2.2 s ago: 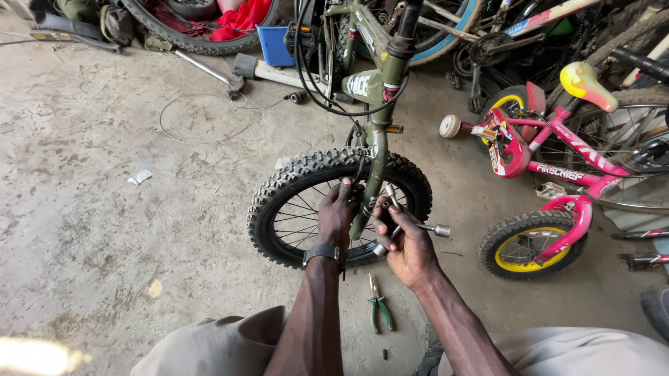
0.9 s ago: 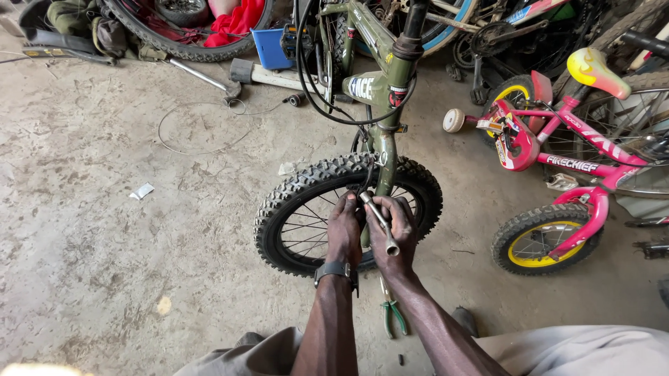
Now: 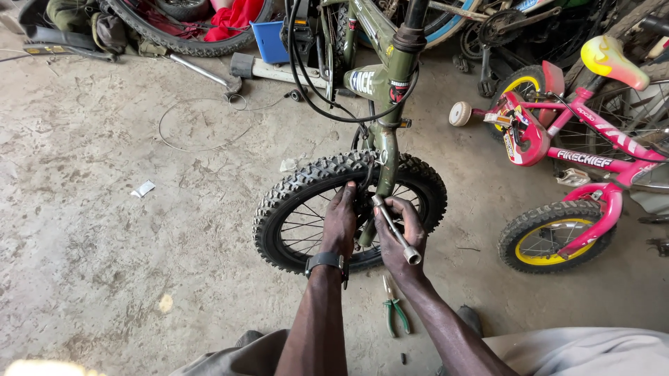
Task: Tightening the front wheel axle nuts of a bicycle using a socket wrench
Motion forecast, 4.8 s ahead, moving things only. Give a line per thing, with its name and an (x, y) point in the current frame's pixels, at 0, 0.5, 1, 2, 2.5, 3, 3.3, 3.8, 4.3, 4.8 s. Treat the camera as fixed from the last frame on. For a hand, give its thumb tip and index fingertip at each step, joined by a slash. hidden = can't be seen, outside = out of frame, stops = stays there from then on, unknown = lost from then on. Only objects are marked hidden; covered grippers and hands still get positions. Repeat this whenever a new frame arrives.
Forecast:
left hand: (351, 185)/(357, 184) (350, 190)/(362, 189) (349, 199)/(360, 195) (357, 214)/(363, 210) (354, 207)/(363, 208) (357, 210)/(363, 211) stops

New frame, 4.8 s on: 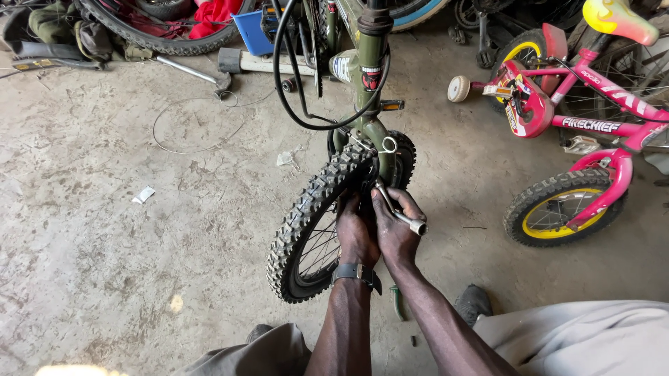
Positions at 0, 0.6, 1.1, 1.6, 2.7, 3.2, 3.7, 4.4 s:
Y-shaped metal socket wrench: (395, 211) (397, 212) (396, 214) (404, 215) (392, 208) (398, 206) (395, 204) (389, 195)
olive green bicycle: (370, 128) (367, 131) (364, 131) (363, 127) (363, 125) (364, 127) (358, 125) (347, 121)
left hand: (354, 198)/(359, 196) (366, 200)/(365, 199) (371, 202)/(366, 195) (371, 196)/(361, 190) (357, 192)/(358, 190) (362, 194)/(364, 198) (362, 193)/(362, 198) (351, 187)/(357, 189)
right hand: (374, 193)/(380, 194) (377, 196)/(378, 193) (376, 200)/(373, 195) (386, 203)/(382, 200) (380, 203)/(377, 195) (377, 202)/(380, 193) (373, 184)/(380, 194) (391, 182)/(374, 186)

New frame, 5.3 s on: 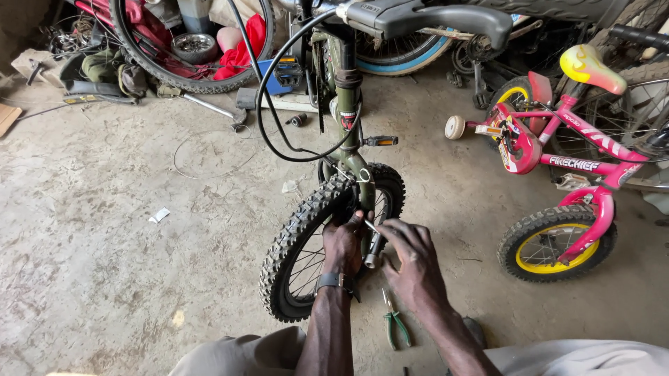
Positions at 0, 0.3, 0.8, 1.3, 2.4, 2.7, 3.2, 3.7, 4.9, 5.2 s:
Y-shaped metal socket wrench: (377, 235) (382, 227) (383, 231) (380, 224) (378, 229) (377, 239) (408, 240) (396, 313) (381, 352) (381, 352)
olive green bicycle: (351, 160) (354, 158) (351, 159) (349, 157) (350, 161) (344, 164) (349, 161) (351, 173) (348, 177) (346, 178)
left hand: (358, 213)/(360, 217) (362, 220)/(361, 222) (357, 226)/(360, 222) (369, 217)/(357, 216) (367, 213)/(357, 212) (365, 216)/(356, 213) (380, 230)/(362, 230) (368, 236)/(364, 225) (369, 255)/(345, 226) (340, 223)/(348, 224)
right hand: (387, 259)/(380, 228) (383, 236)/(379, 221) (386, 221)/(382, 225) (393, 230)/(394, 237) (378, 240)/(379, 234) (383, 226)/(383, 237) (411, 231)/(402, 240) (394, 312)/(398, 326) (359, 316)/(356, 312) (378, 269)/(379, 269)

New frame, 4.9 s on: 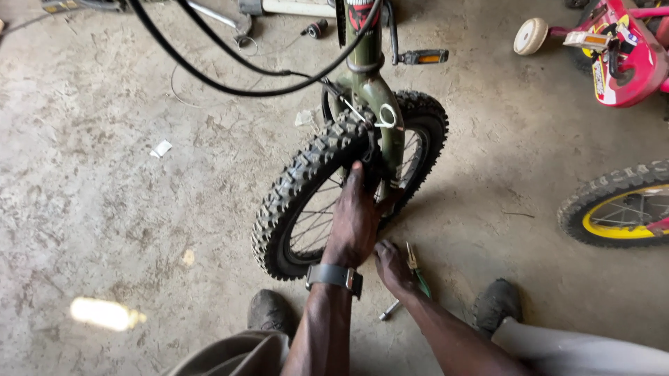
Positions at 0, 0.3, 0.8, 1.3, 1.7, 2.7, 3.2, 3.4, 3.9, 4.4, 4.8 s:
olive green bicycle: (368, 96) (365, 99) (366, 105) (373, 95) (372, 79) (368, 84) (368, 81) (368, 82) (369, 81) (373, 76) (377, 78)
small metal nut: hidden hidden (380, 176) (386, 172) (390, 160) (382, 159) hidden hidden hidden hidden hidden
left hand: (389, 204)/(360, 165) (352, 163)/(365, 161) (357, 152)/(359, 161) (369, 160)/(369, 169) (366, 160)/(367, 178) (368, 169)/(378, 190) (366, 189)/(375, 174) (371, 168)/(378, 190) (371, 180)/(377, 181) (374, 193)/(377, 170) (380, 194)/(380, 173)
right hand: (376, 257)/(373, 252) (401, 215)/(401, 215) (387, 175)/(389, 163) (391, 176)/(387, 159) (400, 166)/(391, 152) (383, 163)/(386, 158) (383, 161)/(388, 161) (385, 159)/(389, 160) (388, 157)/(389, 165) (389, 155)/(393, 161) (396, 154)/(397, 161)

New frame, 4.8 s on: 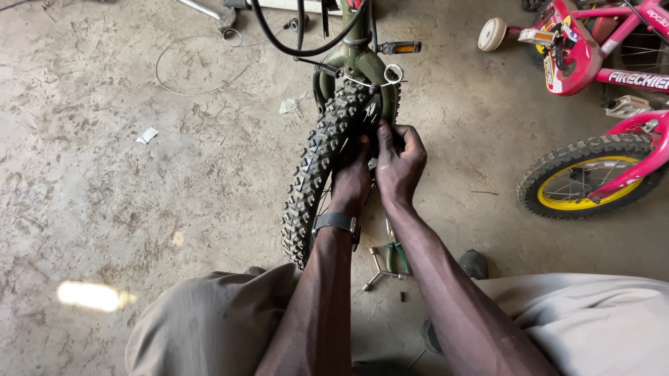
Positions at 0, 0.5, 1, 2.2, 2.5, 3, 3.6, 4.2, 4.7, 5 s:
Y-shaped metal socket wrench: (380, 273) (380, 273) (380, 273) (401, 188) (423, 157) (423, 159) (412, 151) (407, 153) (406, 141) (412, 151)
left hand: (365, 176)/(364, 157) (369, 160)/(372, 170) (368, 165)/(373, 170) (361, 177)/(367, 179) (365, 163)/(366, 159) (372, 175)/(373, 163) (370, 173)/(374, 164) (364, 170)/(368, 167) (360, 159)/(370, 166) (366, 162)/(372, 161)
right hand: (383, 128)/(384, 135) (382, 132)/(384, 133) (382, 131)/(385, 134) (395, 192)/(398, 186) (418, 157)/(413, 147) (419, 151)/(424, 162) (412, 159)/(402, 142) (402, 152)/(391, 138) (405, 141)/(396, 138) (409, 150)/(393, 145)

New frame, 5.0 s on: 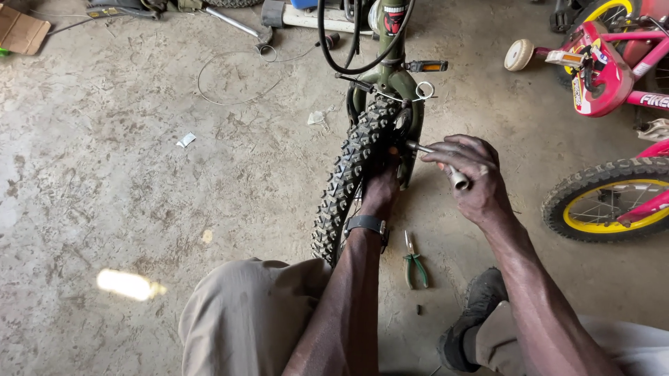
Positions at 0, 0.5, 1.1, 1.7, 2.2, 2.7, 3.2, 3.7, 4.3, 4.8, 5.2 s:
Y-shaped metal socket wrench: (444, 161) (439, 162) (446, 159) (438, 164) (442, 164) (445, 167) (447, 163) (455, 157) (457, 114) (472, 76) (481, 85)
olive green bicycle: (391, 80) (381, 78) (388, 79) (389, 84) (382, 88) (383, 87) (383, 82) (381, 77) (404, 78) (406, 63) (419, 53)
left hand: (391, 174)/(397, 173) (387, 181)/(392, 174) (388, 184)/(396, 178) (391, 180)/(399, 172) (395, 170)/(394, 159) (395, 171)/(397, 171) (391, 179)/(392, 172) (387, 158)/(395, 163) (408, 169)/(413, 179) (442, 131)/(437, 130) (446, 188)/(392, 137)
right hand: (439, 162)/(424, 157) (438, 156)/(432, 150) (443, 151)/(433, 153) (431, 162)/(425, 153) (435, 155)/(424, 155) (442, 146)/(427, 156) (446, 143)/(427, 154) (450, 142)/(440, 146) (416, 110)/(436, 90) (427, 101)/(444, 74) (443, 100)/(461, 99)

